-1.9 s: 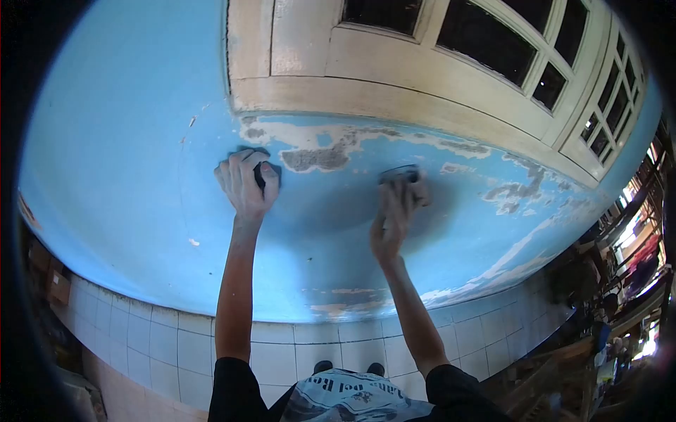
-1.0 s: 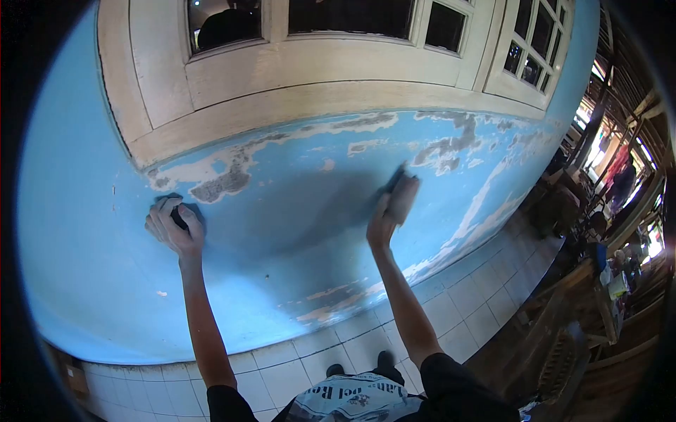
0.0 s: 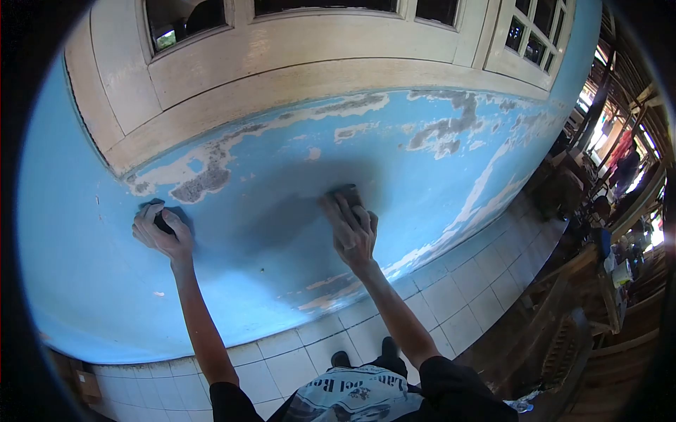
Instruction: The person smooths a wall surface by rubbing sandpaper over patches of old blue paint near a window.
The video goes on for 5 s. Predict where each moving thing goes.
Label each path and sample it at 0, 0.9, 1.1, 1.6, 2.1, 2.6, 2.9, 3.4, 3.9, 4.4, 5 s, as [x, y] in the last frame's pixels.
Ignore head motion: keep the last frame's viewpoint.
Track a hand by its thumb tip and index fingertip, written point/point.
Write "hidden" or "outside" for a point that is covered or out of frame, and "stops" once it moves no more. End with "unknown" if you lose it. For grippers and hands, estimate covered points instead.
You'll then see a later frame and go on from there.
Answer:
curled gray sandpaper sheet: [344, 198] [372, 183] [358, 185] [348, 184] [334, 179] [341, 178] [336, 180] [374, 176] [366, 176] [375, 180] [369, 169]
small dark folded sandpaper: [163, 220] [162, 221] [163, 221] [163, 221] [188, 223] [221, 193] [221, 194] hidden hidden hidden hidden
left hand: [164, 208]/[159, 202] [164, 207]/[159, 202] [165, 208]/[161, 204] [164, 209]/[161, 203] [183, 210]/[180, 197] [219, 179]/[215, 151] [218, 179]/[215, 148] [263, 166]/[283, 136] [348, 128]/[379, 100] [348, 117]/[376, 99] [340, 114]/[369, 102]
right hand: [349, 220]/[343, 199] [349, 210]/[354, 182] [343, 216]/[341, 190] [332, 211]/[326, 190] [333, 204]/[327, 180] [341, 201]/[336, 174] [341, 206]/[337, 177] [357, 201]/[359, 175] [353, 195]/[361, 174] [348, 197]/[355, 173] [343, 186]/[345, 162]

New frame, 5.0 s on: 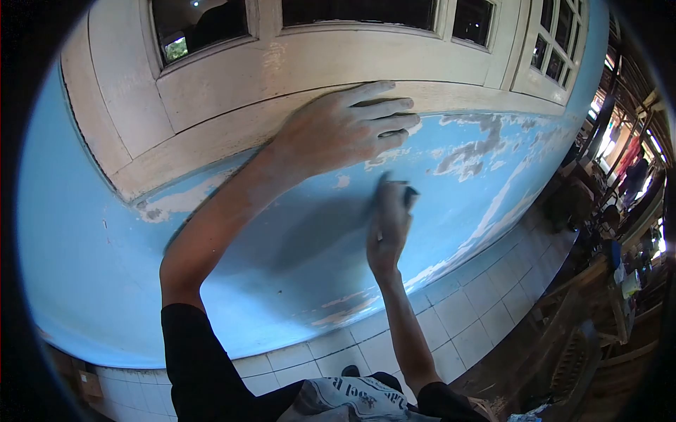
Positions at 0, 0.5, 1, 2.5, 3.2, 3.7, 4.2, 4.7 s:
curled gray sandpaper sheet: [398, 196] [394, 200] [370, 199] [312, 212] [324, 208] [334, 203] [385, 190] [428, 171]
left hand: [373, 139]/[403, 128] [375, 137]/[409, 126] [377, 138]/[409, 127] [378, 146]/[398, 138] [365, 141]/[395, 136] [361, 149]/[390, 136] [363, 139]/[395, 128] [391, 133]/[418, 123]
right hand: [371, 213]/[374, 189] [379, 215]/[385, 191] [357, 223]/[349, 199] [296, 240]/[280, 215] [297, 240]/[276, 217] [303, 236]/[287, 211] [358, 208]/[377, 178] [400, 185]/[413, 159]

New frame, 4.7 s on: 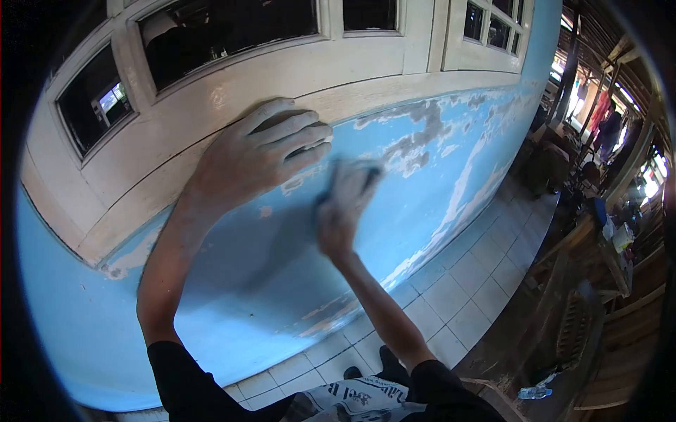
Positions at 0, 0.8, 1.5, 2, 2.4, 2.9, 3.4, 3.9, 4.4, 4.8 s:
curled gray sandpaper sheet: [357, 179] [334, 200] [402, 178] [373, 222] [445, 152] [441, 151] [449, 142] [491, 129] [489, 134] [484, 134]
left hand: [293, 157]/[321, 139] [299, 153]/[323, 130] [302, 173]/[338, 139] [325, 176]/[359, 152] [325, 179]/[360, 152] [325, 177]/[359, 152] [328, 176]/[359, 152] [324, 178]/[355, 153] [321, 186]/[353, 153] [321, 194]/[354, 160]
right hand: [329, 200]/[340, 170] [325, 222]/[321, 199] [377, 187]/[393, 164] [356, 236]/[363, 209] [429, 157]/[443, 137] [424, 163]/[442, 139] [431, 148]/[447, 126] [480, 122]/[493, 113] [485, 127]/[495, 122] [483, 123]/[493, 119]

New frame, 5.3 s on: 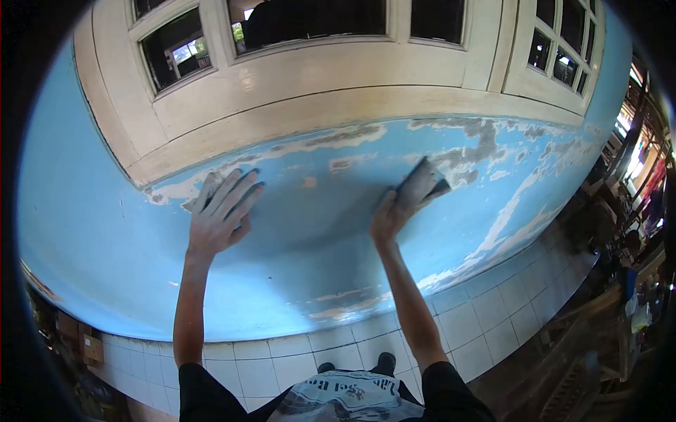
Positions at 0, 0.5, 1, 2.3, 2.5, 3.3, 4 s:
curled gray sandpaper sheet: [426, 184] [357, 180] [360, 206] [403, 165] [461, 163] [414, 172] [295, 210]
left hand: [241, 213]/[263, 188] [221, 214]/[238, 196] [222, 216]/[238, 196] [224, 213]/[239, 194] [222, 213]/[238, 194] [200, 216]/[192, 195] [206, 220]/[197, 198]
right hand: [392, 188]/[424, 169] [325, 200]/[337, 172] [336, 220]/[352, 189] [382, 167]/[403, 137] [431, 161]/[453, 138] [401, 183]/[411, 153] [272, 234]/[269, 206]

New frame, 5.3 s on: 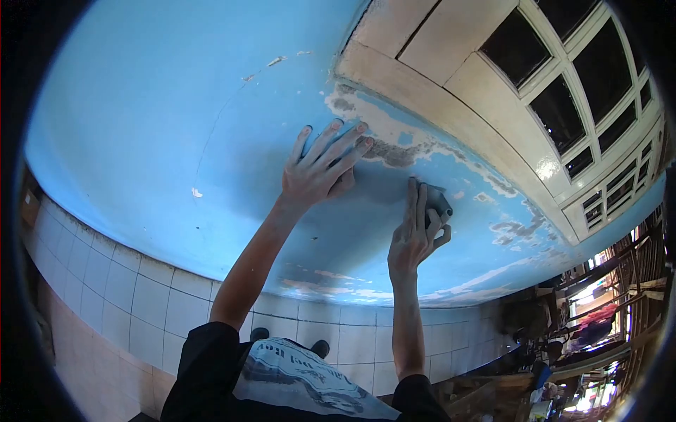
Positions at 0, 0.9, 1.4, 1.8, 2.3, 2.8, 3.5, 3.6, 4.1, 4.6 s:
curled gray sandpaper sheet: [433, 204] [430, 199] [430, 197] [428, 196] [429, 191] [410, 205] [420, 199] [412, 205] [413, 203] [406, 208]
right hand: [411, 211]/[414, 182] [412, 207]/[411, 182] [410, 201]/[412, 177] [410, 204]/[412, 177] [407, 206]/[407, 178] [394, 214]/[393, 186] [395, 213]/[399, 186] [395, 218]/[398, 189] [394, 219]/[397, 189] [381, 210]/[388, 186]

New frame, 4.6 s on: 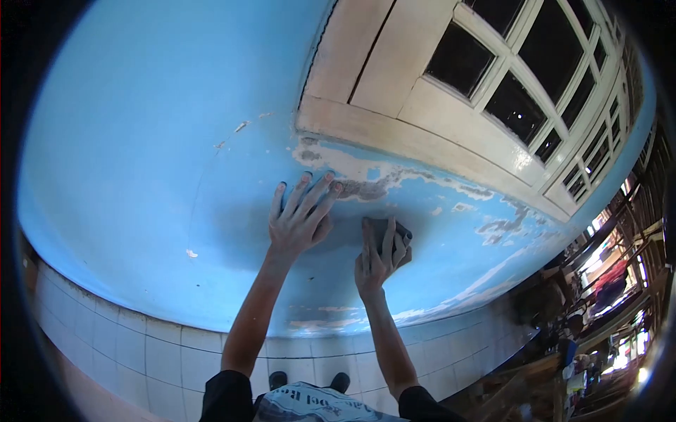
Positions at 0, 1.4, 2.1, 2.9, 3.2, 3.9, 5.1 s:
curled gray sandpaper sheet: [388, 235] [307, 208] [307, 224] [313, 244] [315, 247] [313, 239] [306, 231]
left hand: [317, 208]/[337, 186] [245, 199]/[251, 169] [246, 198]/[252, 170] [246, 202]/[258, 174] [246, 202]/[257, 173] [245, 200]/[253, 171] [244, 199]/[246, 169]
right hand: [365, 242]/[366, 218] [281, 230]/[278, 205] [295, 247]/[283, 224] [299, 259]/[292, 239] [302, 259]/[290, 238] [301, 254]/[290, 230] [292, 243]/[287, 224]

